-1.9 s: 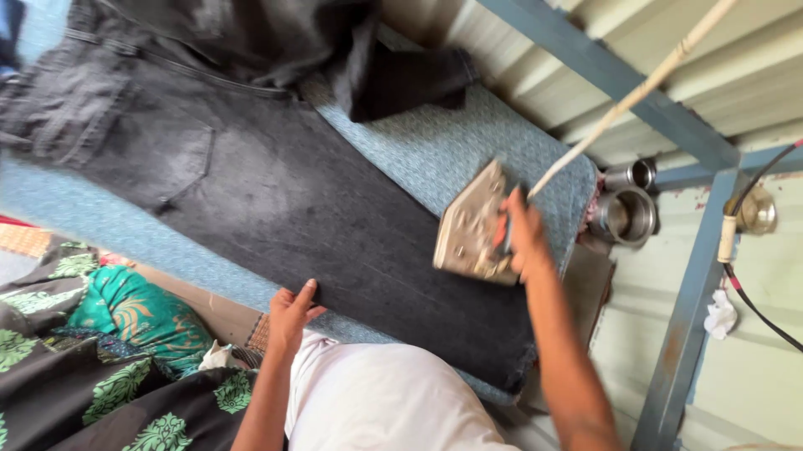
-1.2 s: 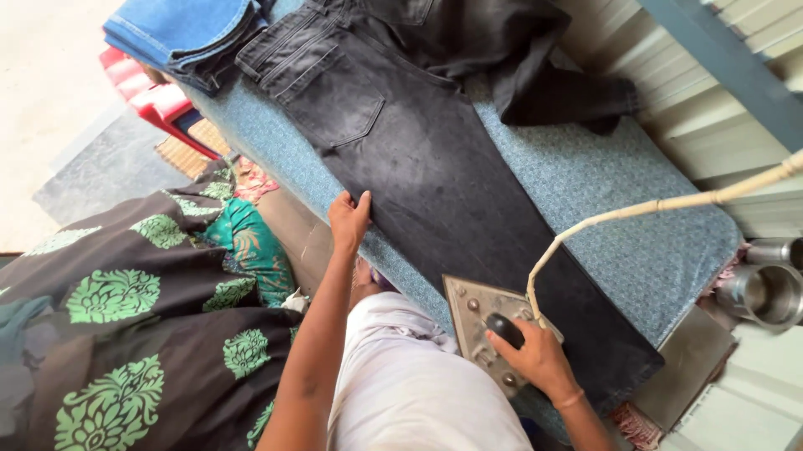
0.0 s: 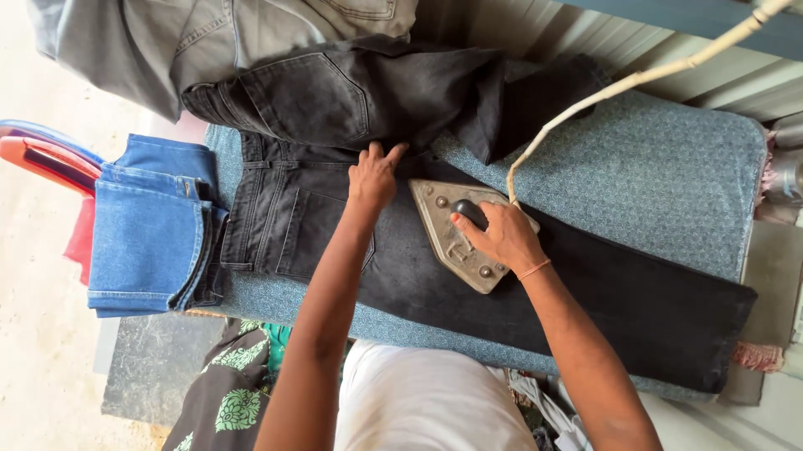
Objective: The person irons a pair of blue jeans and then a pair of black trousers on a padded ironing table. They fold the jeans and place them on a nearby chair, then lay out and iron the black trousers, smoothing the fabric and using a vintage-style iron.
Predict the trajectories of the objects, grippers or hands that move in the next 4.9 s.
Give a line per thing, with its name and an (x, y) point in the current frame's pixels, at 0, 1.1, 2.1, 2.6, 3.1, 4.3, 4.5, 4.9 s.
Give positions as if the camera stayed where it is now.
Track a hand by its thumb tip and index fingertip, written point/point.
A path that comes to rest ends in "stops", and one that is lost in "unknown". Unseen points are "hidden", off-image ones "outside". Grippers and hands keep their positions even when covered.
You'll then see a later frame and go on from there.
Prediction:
vintage metal iron with black handle: (467, 231) (438, 211) (438, 211) (438, 211) (438, 211) (428, 196) (436, 207) (498, 317)
left hand: (391, 178)/(407, 152) (362, 259)/(332, 238) unknown
right hand: (453, 220)/(479, 224) (569, 280)/(588, 251) (673, 306)/(708, 291) unknown

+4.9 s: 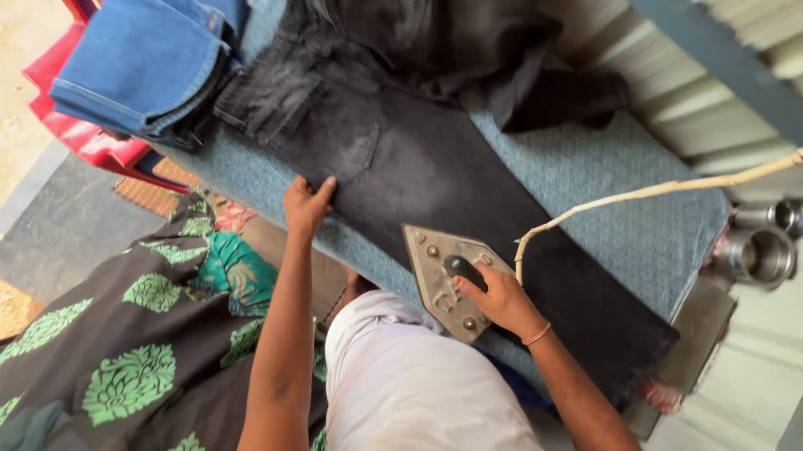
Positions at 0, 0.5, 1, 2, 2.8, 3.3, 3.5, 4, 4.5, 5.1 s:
vintage metal iron with black handle: (457, 278) (426, 250) (357, 134) (311, 103) (303, 100) (303, 100) (303, 100) (303, 100) (303, 100) (305, 94)
left hand: (335, 176)/(321, 187) (329, 172)/(324, 179) (299, 164)/(283, 170) (255, 129)/(259, 145) (400, 214)/(388, 187) (516, 254)/(521, 225) (521, 254)/(526, 224) (355, 220)/(328, 189) (250, 153)/(257, 154) (256, 129)/(259, 150)
right hand: (459, 280)/(465, 273) (424, 242)/(443, 248) (348, 109)/(366, 124) (283, 62)/(306, 80) (587, 344)/(628, 347) (608, 325)/(635, 316) (604, 330)/(630, 321) (607, 320)/(636, 311) (457, 261)/(465, 246) (304, 71)/(310, 45)

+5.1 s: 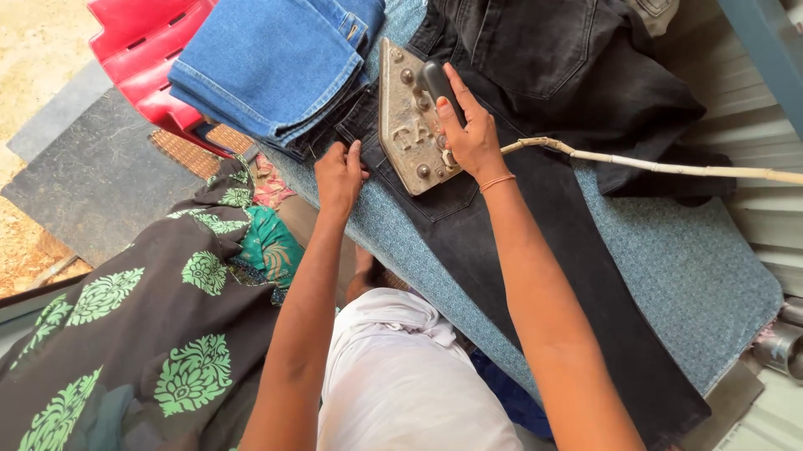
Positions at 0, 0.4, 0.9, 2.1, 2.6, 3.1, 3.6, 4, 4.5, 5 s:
vintage metal iron with black handle: (422, 118) (448, 222) (428, 194) (524, 326) (563, 355) (571, 279) (558, 247) (517, 289) (491, 288) (555, 324)
left hand: (359, 140)/(355, 160) (354, 134)/(357, 154) (354, 131)/(355, 155) (541, 325)/(547, 314) (486, 238)/(468, 195) (489, 241)/(472, 200) (459, 261)/(450, 222) (497, 280)/(494, 255) (511, 312)/(511, 292) (581, 353)/(584, 337)
right hand: (441, 106)/(447, 75) (458, 227)/(465, 193) (425, 187)/(433, 155) (547, 336)/(545, 316) (590, 363)/(595, 349) (605, 274)/(610, 267) (611, 238)/(628, 223) (535, 294)/(571, 281) (607, 418)/(632, 415) (604, 421)/(626, 417)

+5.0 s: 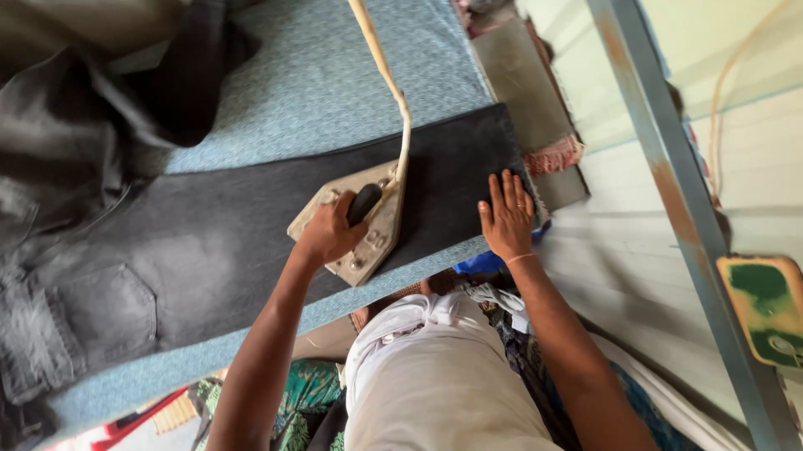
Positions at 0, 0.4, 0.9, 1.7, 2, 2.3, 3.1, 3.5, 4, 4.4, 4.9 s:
vintage metal iron with black handle: (353, 218) (403, 181) (434, 176) (434, 176) (433, 176) (438, 183) (488, 194) (496, 187) (494, 185) (475, 219) (425, 220)
left hand: (364, 222)/(358, 205) (417, 185)/(415, 169) (451, 182)/(452, 164) (451, 183)/(448, 168) (451, 183)/(447, 167) (461, 194)/(456, 176) (517, 184)/(498, 178) (497, 199)/(481, 179) (294, 256)/(275, 256) (314, 288)/(326, 294) (291, 285)/(303, 285)
right hand: (482, 202)/(493, 175) (517, 210)/(536, 204) (520, 204)/(528, 209) (530, 208)/(528, 200) (533, 211)/(535, 199) (527, 209)/(532, 198) (561, 243)/(563, 238) (541, 212)/(552, 197) (492, 180)/(507, 172) (486, 223)/(480, 207) (425, 223)/(426, 205)

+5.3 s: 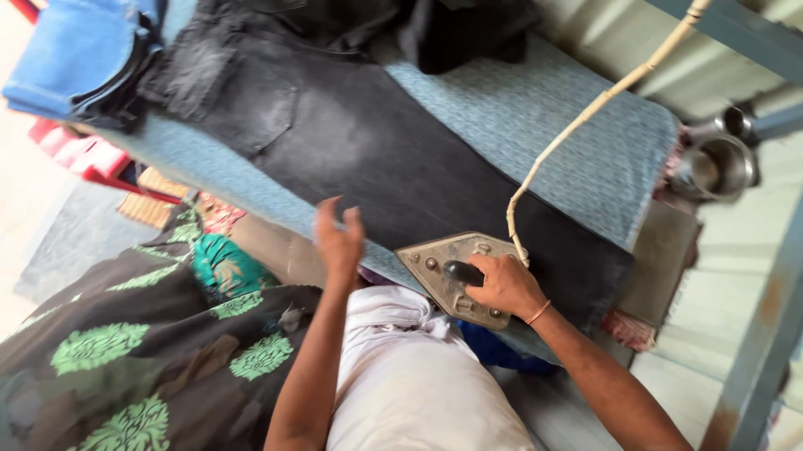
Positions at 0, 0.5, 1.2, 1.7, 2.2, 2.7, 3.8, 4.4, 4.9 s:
vintage metal iron with black handle: (463, 274) (426, 225) (368, 123) (368, 123) (368, 123) (361, 116) (502, 244) (500, 169) (539, 105)
left hand: (353, 209)/(338, 197) (304, 137)/(273, 113) (293, 144)/(257, 118) (356, 203)/(323, 179) (315, 196)/(319, 213) (362, 212)/(362, 221) (368, 157)/(333, 129) (371, 165)/(335, 139) (369, 168)/(334, 144)
right hand: (470, 284)/(472, 269) (418, 219)/(436, 224) (443, 200)/(468, 175) (484, 271)/(513, 247) (575, 267)/(593, 266) (347, 80)/(353, 100) (517, 234)/(519, 255) (525, 141)/(519, 176) (550, 78)/(575, 85)

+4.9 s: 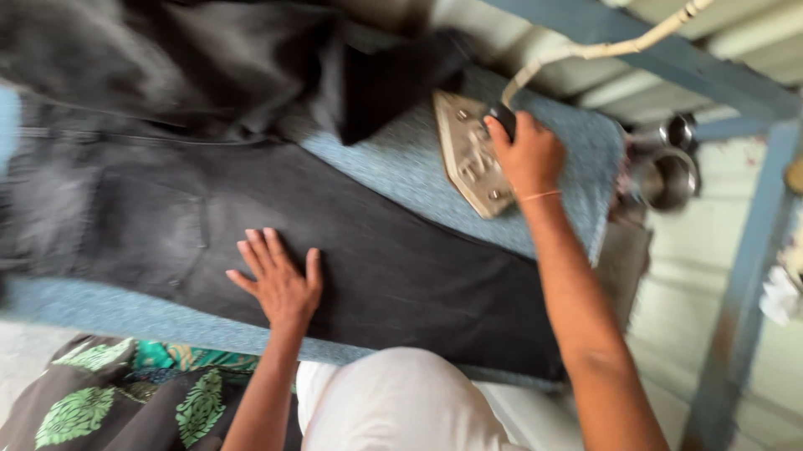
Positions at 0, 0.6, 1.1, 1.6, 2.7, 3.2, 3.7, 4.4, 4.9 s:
black trousers: (276, 225) (276, 225) (275, 206) (295, 215) (317, 260) (302, 252) (312, 253) (298, 245) (309, 241)
left hand: (313, 251)/(264, 231) (300, 230)/(265, 208) outside (57, 217)/(50, 195) (250, 214)/(266, 195) (273, 144)/(286, 145) (287, 150)/(276, 139) (398, 266)/(391, 219) (268, 291)/(258, 299)
right hand: (490, 123)/(516, 123) (535, 303)/(563, 292) (447, 45)/(469, 40) (621, 213)/(639, 178) (584, 300)/(596, 298) (603, 353)/(613, 355) (580, 312)/(593, 315) (569, 329)/(573, 323) (548, 358)/(553, 364)

